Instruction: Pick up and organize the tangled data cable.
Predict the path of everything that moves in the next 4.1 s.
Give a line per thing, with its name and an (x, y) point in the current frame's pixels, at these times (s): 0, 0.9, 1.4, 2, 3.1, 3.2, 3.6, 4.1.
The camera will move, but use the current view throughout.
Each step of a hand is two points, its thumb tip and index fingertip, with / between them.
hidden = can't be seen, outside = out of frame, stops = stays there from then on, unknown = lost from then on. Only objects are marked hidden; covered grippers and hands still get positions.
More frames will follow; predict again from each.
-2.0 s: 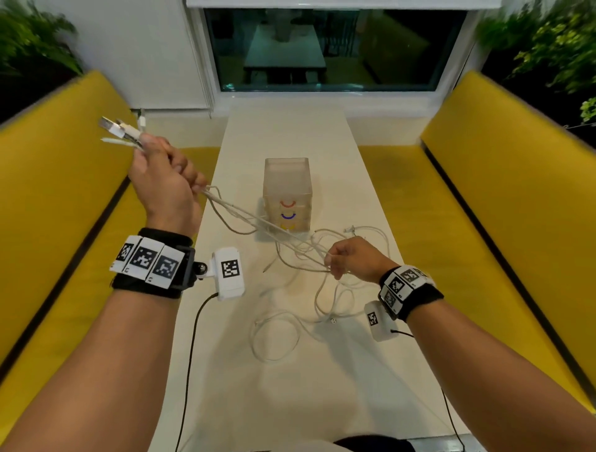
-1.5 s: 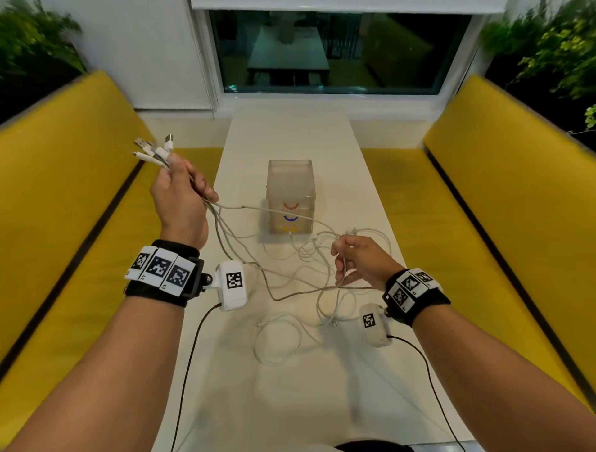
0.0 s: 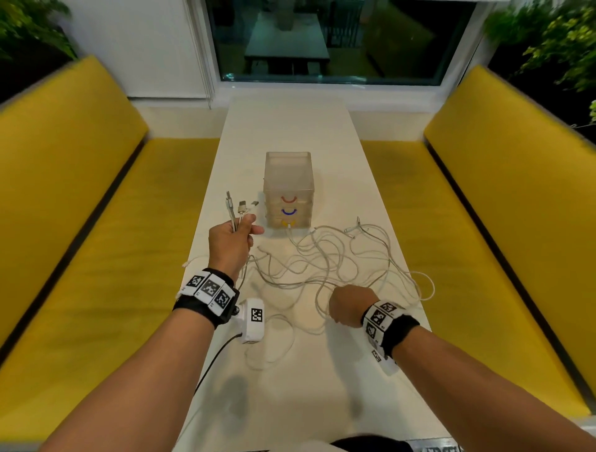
bunch of white data cables: (307, 263) (295, 261) (296, 242) (280, 247) (297, 252) (295, 248) (283, 252) (298, 261)
left hand: (248, 215)/(256, 221) (265, 202)/(271, 224) (298, 215)/(303, 224) (188, 139)/(208, 160) (284, 141)/(286, 167) (258, 112)/(261, 142) (226, 68)/(224, 98) (301, 164)/(288, 190)
right hand: (341, 315)/(339, 314) (318, 240)/(320, 240) (296, 198)/(296, 204) (314, 250)/(333, 262) (293, 183)/(307, 210) (302, 185)/(335, 209) (337, 236)/(367, 249) (326, 231)/(325, 221)

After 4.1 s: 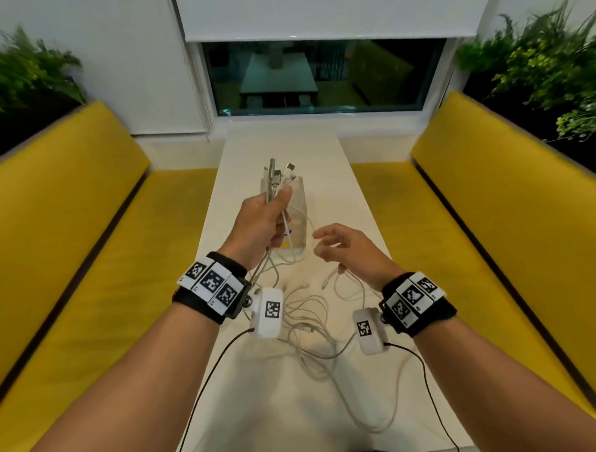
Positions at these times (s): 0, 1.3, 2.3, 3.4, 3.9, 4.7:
bunch of white data cables: (291, 275) (279, 252) (276, 278) (281, 300) (285, 301) (291, 295)
left hand: (289, 187)/(279, 211) (198, 140)/(192, 156) (217, 202)/(214, 217) (253, 259)/(250, 268) (249, 248)/(265, 262) (260, 237)/(274, 253)
right hand: (316, 247)/(315, 238) (278, 271)/(291, 282) (319, 269)/(316, 236) (292, 305)/(298, 320) (292, 244)/(287, 258) (281, 266)/(302, 289)

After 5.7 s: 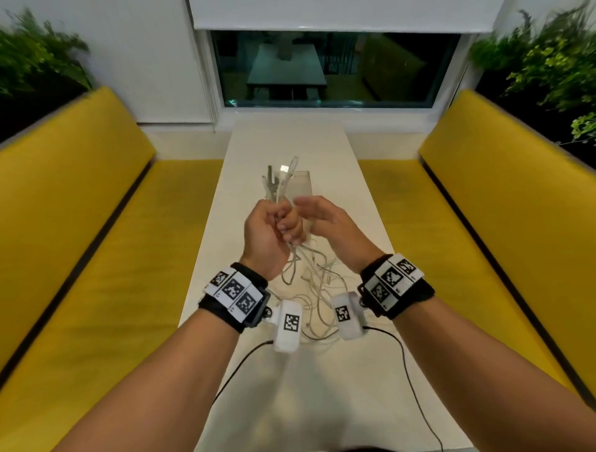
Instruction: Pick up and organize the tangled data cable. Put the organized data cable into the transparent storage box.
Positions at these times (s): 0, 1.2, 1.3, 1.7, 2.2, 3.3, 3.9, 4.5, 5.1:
bunch of white data cables: (300, 261) (278, 209) (281, 201) (300, 180) (290, 275) (297, 299) (278, 310) (295, 306) (286, 277)
left hand: (284, 206)/(278, 219) (189, 162)/(182, 179) (191, 171)/(188, 186) (206, 178)/(201, 192) (248, 224)/(240, 231) (230, 237)/(237, 253) (283, 249)/(284, 279) (315, 284)/(304, 311) (273, 262)/(277, 274)
right hand: (306, 230)/(295, 207) (332, 214)/(340, 238) (348, 178)/(353, 207) (358, 121)/(355, 156) (308, 317)/(319, 271) (291, 314)/(320, 316) (277, 307)/(303, 318) (287, 271)/(312, 291) (301, 264)/(322, 280)

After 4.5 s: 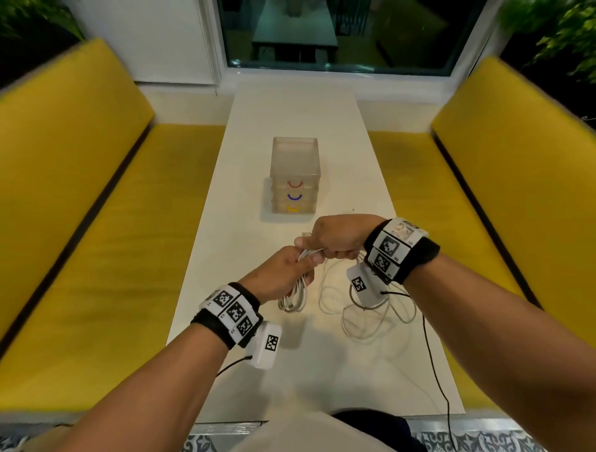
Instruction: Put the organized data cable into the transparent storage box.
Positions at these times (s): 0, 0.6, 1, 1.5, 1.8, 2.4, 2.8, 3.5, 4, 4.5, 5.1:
bunch of white data cables: (300, 275) (291, 246) (289, 234) (293, 245) (286, 245) (274, 263) (268, 259) (295, 264) (280, 253) (289, 252) (293, 205)
left hand: (321, 253)/(308, 280) (277, 230)/(281, 242) (271, 215)/(273, 242) (303, 233)/(298, 246) (292, 227)/(299, 232) (266, 210)/(266, 235) (281, 215)/(273, 243) (315, 256)/(312, 262) (289, 236)/(288, 246) (310, 229)/(308, 252) (287, 171)/(305, 198)
right hand: (293, 239)/(317, 261) (307, 233)/(328, 249) (302, 227)/(312, 251) (291, 278)/(293, 289) (283, 265)/(302, 291) (291, 293)/(317, 303) (300, 272)/(312, 290) (295, 242)/(320, 254) (306, 232)/(321, 256) (305, 247)/(299, 253) (300, 210)/(309, 230)

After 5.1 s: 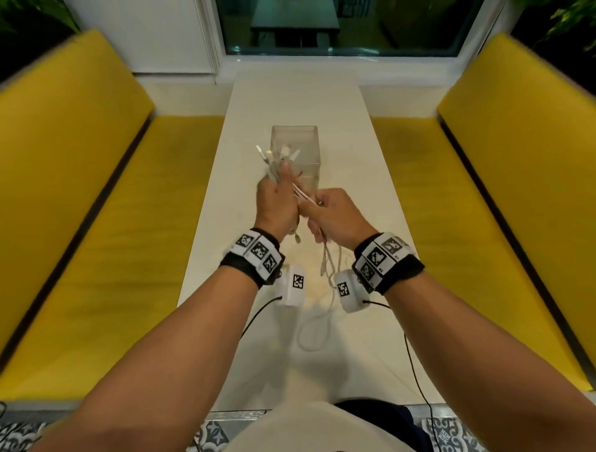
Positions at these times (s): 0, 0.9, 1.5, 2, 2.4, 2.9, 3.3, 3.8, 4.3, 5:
bunch of white data cables: (291, 196) (279, 184) (257, 212) (288, 221) (271, 214) (268, 217) (277, 204) (272, 214) (261, 201) (269, 212)
left hand: (283, 160)/(302, 188) (271, 141)/(286, 169) (265, 174)/(263, 201) (310, 208)/(300, 218) (285, 202)/(282, 211) (278, 201)/(282, 209) (298, 178)/(294, 199) (279, 195)/(284, 214) (264, 181)/(267, 194) (280, 191)/(276, 205)
right hand: (298, 201)/(307, 221) (269, 253)/(273, 243) (314, 242)/(317, 256) (300, 200)/(313, 213) (302, 202)/(328, 213) (313, 201)/(324, 218) (292, 203)/(292, 225) (291, 237)/(294, 245) (323, 251)/(318, 255) (320, 331)/(322, 314)

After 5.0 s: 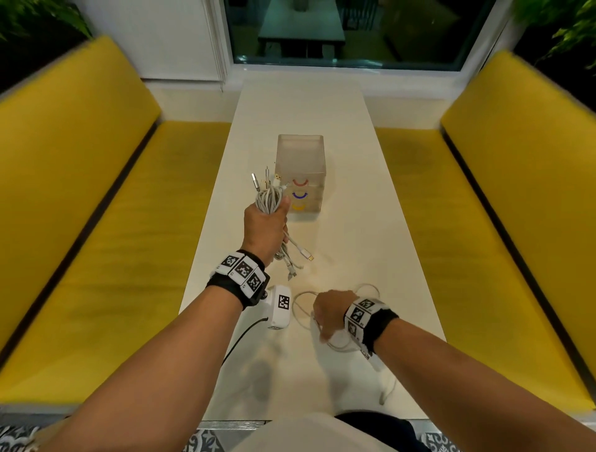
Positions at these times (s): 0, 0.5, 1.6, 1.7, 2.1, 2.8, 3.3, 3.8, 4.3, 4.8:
bunch of white data cables: (276, 220) (282, 224) (299, 230) (294, 229) (296, 232) (254, 234) (287, 228) (276, 221) (261, 226) (298, 236)
single white data cable: (337, 326) (334, 319) (338, 286) (337, 286) (335, 283) (337, 267) (315, 280) (322, 266) (330, 269) (318, 288)
left hand: (287, 199)/(283, 213) (296, 205)/(289, 217) (315, 219)/(312, 222) (312, 209)/(310, 221) (318, 227)/(316, 226) (268, 244)/(263, 243) (301, 218)/(299, 223) (290, 202)/(287, 207) (268, 211)/(261, 217) (324, 213)/(315, 228)
right hand: (322, 341)/(325, 323) (321, 332)/(328, 323) (315, 244)/(315, 245) (312, 235)/(317, 231) (320, 228)/(319, 220) (345, 220)/(352, 233) (304, 229)/(299, 232) (329, 236)/(326, 240) (342, 236)/(348, 256) (308, 236)/(301, 244)

